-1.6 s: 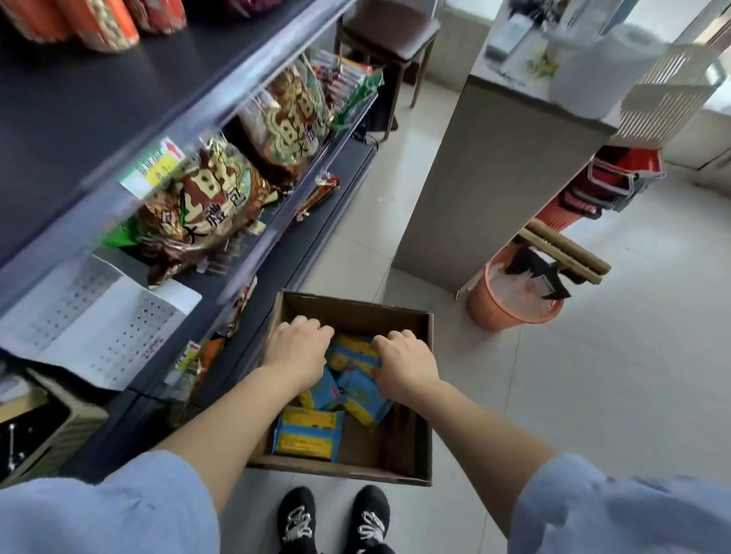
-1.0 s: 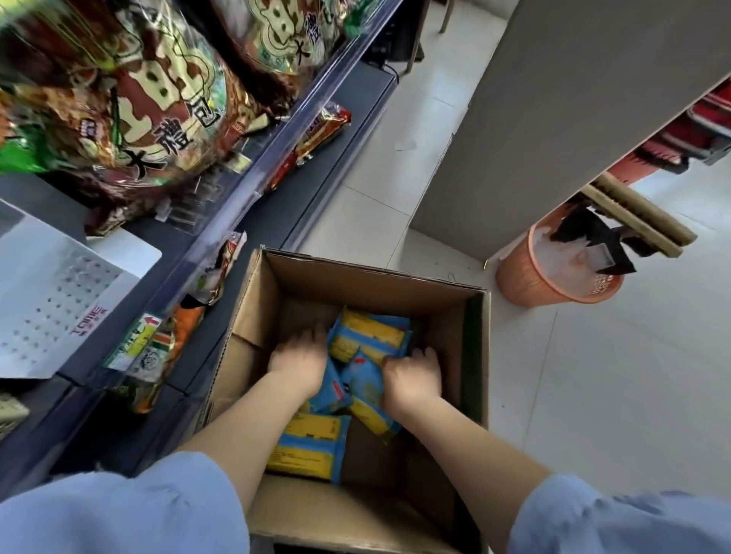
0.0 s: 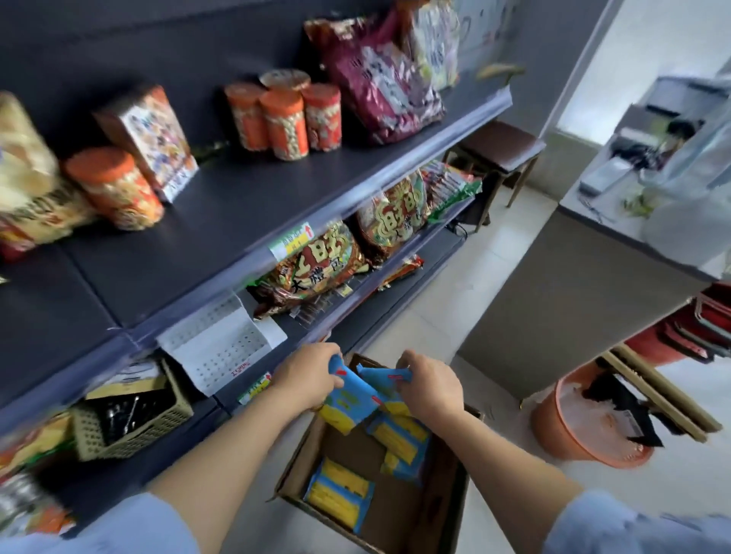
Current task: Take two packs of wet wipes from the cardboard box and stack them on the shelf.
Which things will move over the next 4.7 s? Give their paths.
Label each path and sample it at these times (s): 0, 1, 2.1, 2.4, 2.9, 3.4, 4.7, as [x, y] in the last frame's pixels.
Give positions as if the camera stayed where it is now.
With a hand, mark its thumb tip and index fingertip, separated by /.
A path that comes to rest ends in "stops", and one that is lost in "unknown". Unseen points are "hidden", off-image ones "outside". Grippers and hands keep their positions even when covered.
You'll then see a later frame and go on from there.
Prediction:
blue and yellow wet wipes pack: [347, 400] outside hidden hidden hidden outside outside
blue and yellow wet wipes pack: [386, 387] outside hidden hidden outside outside outside
left hand: [343, 378]/[339, 364] outside unknown
right hand: [398, 373]/[400, 363] outside unknown

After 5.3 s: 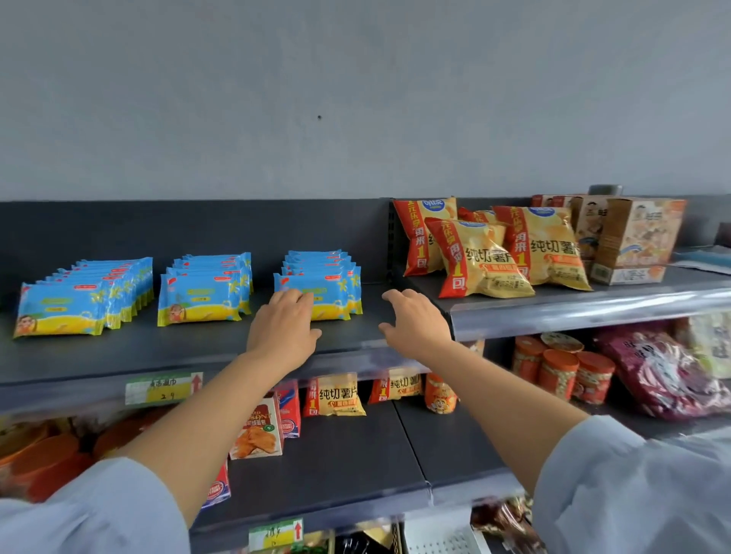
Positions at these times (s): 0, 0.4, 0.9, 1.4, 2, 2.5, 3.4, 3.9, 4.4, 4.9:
left hand: [324, 323]/[311, 291] [368, 411]/[363, 371] [509, 545]/[506, 492] outside outside outside outside outside outside outside
right hand: [381, 321]/[385, 291] [458, 420]/[456, 385] outside/[619, 546] outside outside outside outside outside outside outside

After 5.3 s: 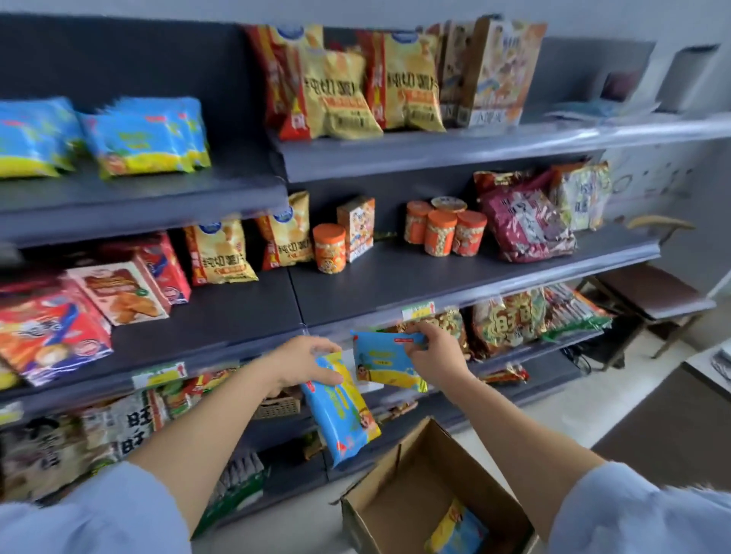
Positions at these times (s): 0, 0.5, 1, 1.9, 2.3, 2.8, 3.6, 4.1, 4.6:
blue and yellow wet wipes pack: [340, 407] [208, 376] [13, 362] outside outside outside outside [26, 176] [55, 177]
blue and yellow wet wipes pack: [389, 360] [275, 320] [73, 285] outside outside outside [0, 142] outside outside
left hand: [344, 379]/[342, 352] [201, 362]/[205, 342] outside outside outside outside outside outside outside
right hand: [411, 343]/[406, 332] [294, 293]/[293, 283] [105, 248]/[104, 234] outside [4, 115]/[7, 100] [7, 117]/[19, 103] [25, 138]/[44, 115] [54, 131]/[50, 114] [62, 135]/[58, 115]

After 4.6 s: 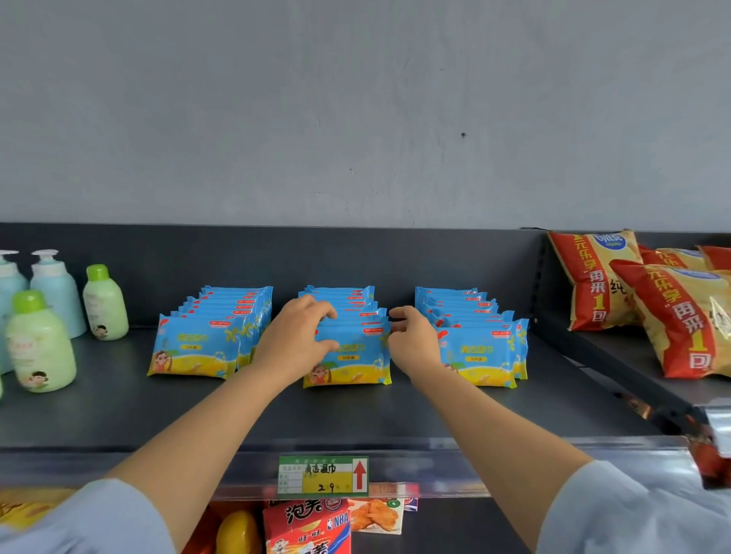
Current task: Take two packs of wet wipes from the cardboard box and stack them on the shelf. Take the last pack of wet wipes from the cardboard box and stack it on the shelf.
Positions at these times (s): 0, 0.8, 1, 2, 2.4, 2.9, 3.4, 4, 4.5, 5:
blue and yellow wet wipes pack: [361, 331] [357, 331] [356, 331] [342, 328] stops
left hand: [339, 340]/[334, 313] [331, 345]/[311, 297] [331, 345]/[313, 299] [520, 395]/[514, 359] outside outside outside outside outside outside
right hand: [401, 337]/[394, 314] [387, 342]/[391, 317] [386, 342]/[391, 317] [598, 415]/[598, 384] outside outside outside outside outside outside

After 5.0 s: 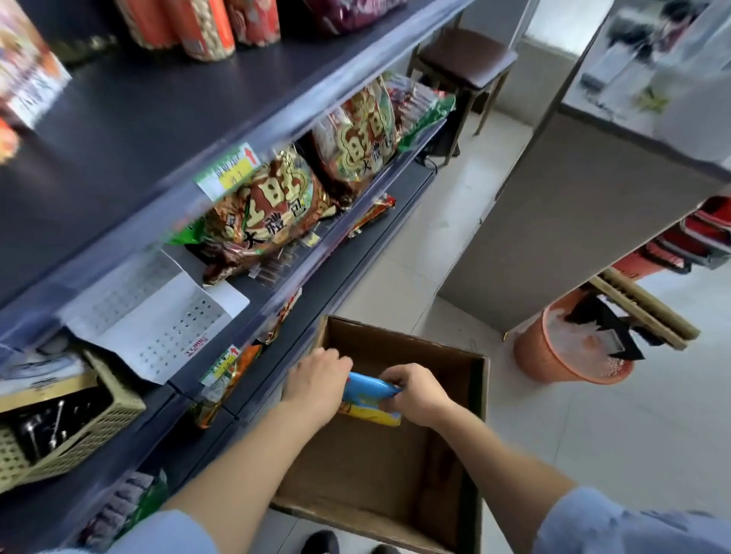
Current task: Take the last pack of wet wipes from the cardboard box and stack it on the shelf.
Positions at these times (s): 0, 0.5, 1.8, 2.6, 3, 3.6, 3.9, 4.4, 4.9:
blue and yellow wet wipes pack: [369, 399] [284, 369] hidden hidden hidden hidden hidden hidden hidden
left hand: [337, 378]/[345, 362] [223, 363]/[225, 345] unknown
right hand: [380, 405]/[375, 382] [331, 333]/[338, 314] unknown

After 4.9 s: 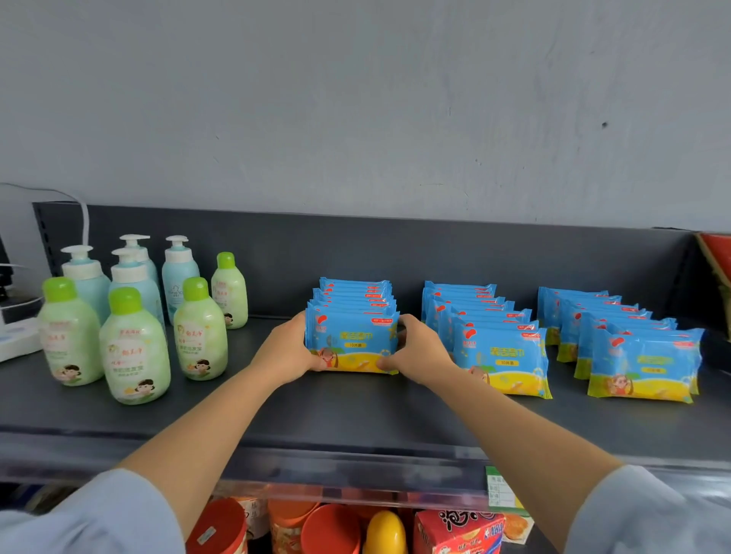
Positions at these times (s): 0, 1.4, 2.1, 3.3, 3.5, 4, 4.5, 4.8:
left hand: [330, 363]/[325, 317] [329, 349]/[318, 280] [330, 352]/[335, 292] [330, 276]/[337, 288] [331, 273]/[338, 288] [332, 312]/[340, 285] [327, 327]/[330, 312] [358, 311]/[358, 297]
right hand: [375, 362]/[391, 323] [360, 304]/[377, 287] [356, 314]/[371, 287] [392, 251]/[389, 277] [389, 252]/[386, 276] [368, 322]/[369, 299] [373, 340]/[371, 306] [384, 327]/[381, 288]

